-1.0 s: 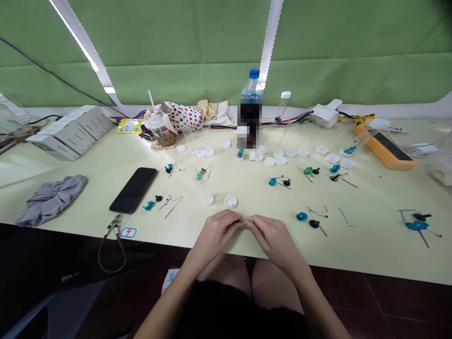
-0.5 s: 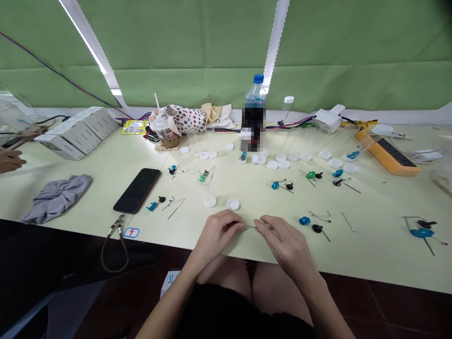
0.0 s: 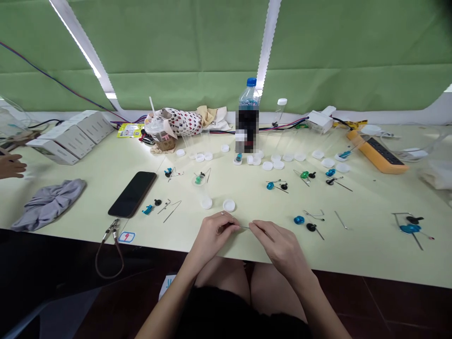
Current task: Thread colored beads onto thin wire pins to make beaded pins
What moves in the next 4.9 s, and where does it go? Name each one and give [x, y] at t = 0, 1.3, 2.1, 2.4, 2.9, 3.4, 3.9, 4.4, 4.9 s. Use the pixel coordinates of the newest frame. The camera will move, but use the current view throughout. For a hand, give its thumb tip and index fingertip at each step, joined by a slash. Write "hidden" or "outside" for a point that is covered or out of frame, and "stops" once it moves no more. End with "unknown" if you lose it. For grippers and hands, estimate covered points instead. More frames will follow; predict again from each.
right hand: [262, 231]/[250, 226] [258, 237]/[249, 229] [258, 235]/[245, 230] [255, 232]/[246, 236] [263, 235]/[249, 226] [259, 237]/[249, 233] [259, 235]/[249, 229] stops

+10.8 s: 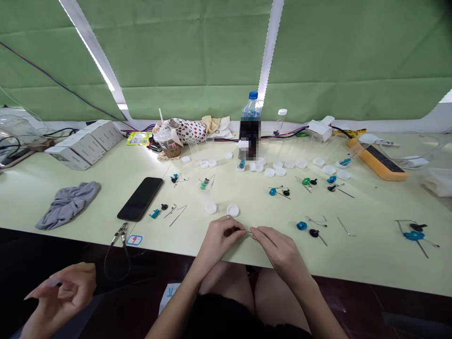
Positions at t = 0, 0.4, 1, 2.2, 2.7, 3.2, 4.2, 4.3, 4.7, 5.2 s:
right hand: [259, 238]/[250, 230] [263, 237]/[254, 233] [262, 237]/[253, 231] [264, 239]/[252, 231] [266, 239]/[253, 231] [266, 239]/[253, 232] [261, 236]/[250, 228] [261, 236]/[249, 227] [254, 237]/[246, 221] [260, 239]/[252, 229]

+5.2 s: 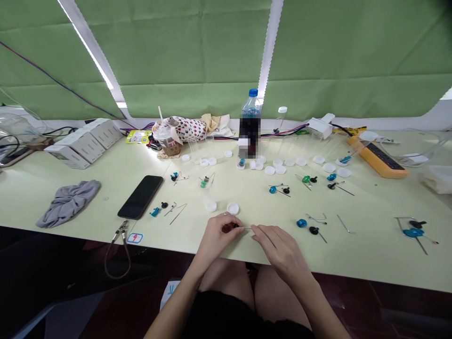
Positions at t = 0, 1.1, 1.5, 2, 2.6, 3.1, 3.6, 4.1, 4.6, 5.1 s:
right hand: [259, 236]/[252, 227] [263, 234]/[253, 229] [264, 236]/[253, 230] [263, 235]/[253, 231] [258, 234]/[253, 234] [255, 231]/[250, 224] [259, 236]/[249, 225] [263, 236]/[248, 222] [260, 236]/[247, 221] [255, 226]/[251, 234]

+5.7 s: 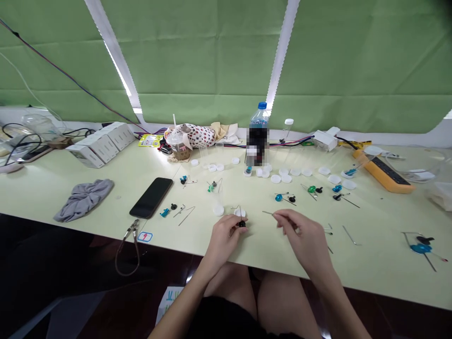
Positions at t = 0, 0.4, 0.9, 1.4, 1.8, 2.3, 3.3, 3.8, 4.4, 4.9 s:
black bead on bent wire: [242, 223] [208, 220] [201, 205] [207, 181] [213, 186] [215, 191] [214, 197] [216, 202] [218, 204] [219, 205]
thin straight metal pin: [269, 213] [219, 178] [208, 189] [215, 173] [218, 176] [220, 183] [220, 189] [220, 190] [220, 192] [221, 196]
left hand: [246, 227]/[251, 223] [208, 222]/[214, 211] [203, 209]/[199, 196] [222, 199]/[200, 180] [221, 201]/[207, 183] [225, 205]/[207, 183] [223, 206]/[211, 189] [221, 207]/[223, 193] [220, 205]/[212, 192] [217, 204]/[215, 191]
right hand: [275, 215]/[271, 219] [225, 172]/[227, 179] [212, 182]/[207, 181] [218, 163]/[214, 171] [219, 168]/[214, 172] [220, 175]/[218, 181] [221, 183]/[225, 186] [222, 187]/[211, 184] [232, 183]/[222, 181] [228, 190]/[219, 190]

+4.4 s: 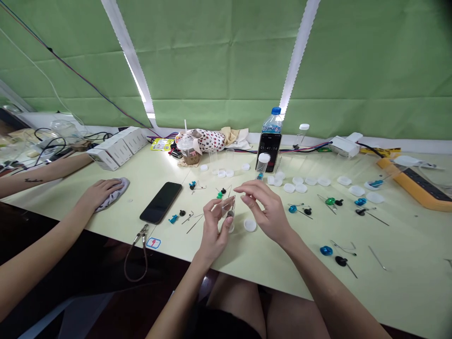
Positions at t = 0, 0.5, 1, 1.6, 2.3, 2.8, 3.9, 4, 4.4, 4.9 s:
black bead on bent wire: [230, 216] [230, 217] [228, 220] [227, 222] [234, 221] hidden hidden hidden [242, 236] [252, 239]
clear plastic tube with white base: [228, 215] [228, 216] [229, 218] [225, 220] [235, 217] [237, 222] [242, 225] [242, 226] [246, 225] [252, 226]
white screw cap: [250, 225] [250, 225] [250, 224] [249, 224] [249, 199] [239, 208] [245, 211] [245, 212] [256, 203] [255, 204]
left hand: [231, 217]/[223, 203] [228, 216]/[226, 202] [231, 219]/[231, 204] [223, 210]/[213, 197] [240, 222]/[237, 202] [237, 222]/[243, 209] [242, 225]/[250, 224] [241, 225]/[248, 225] [245, 227]/[251, 203] [258, 227]/[260, 209]
right hand: [246, 196]/[234, 193] [240, 203]/[231, 202] [235, 220]/[231, 219] [247, 232]/[247, 221] [249, 205]/[240, 189] [238, 216]/[228, 201] [238, 218]/[237, 205] [238, 218]/[236, 207] [257, 208]/[248, 198] [251, 210]/[251, 196]

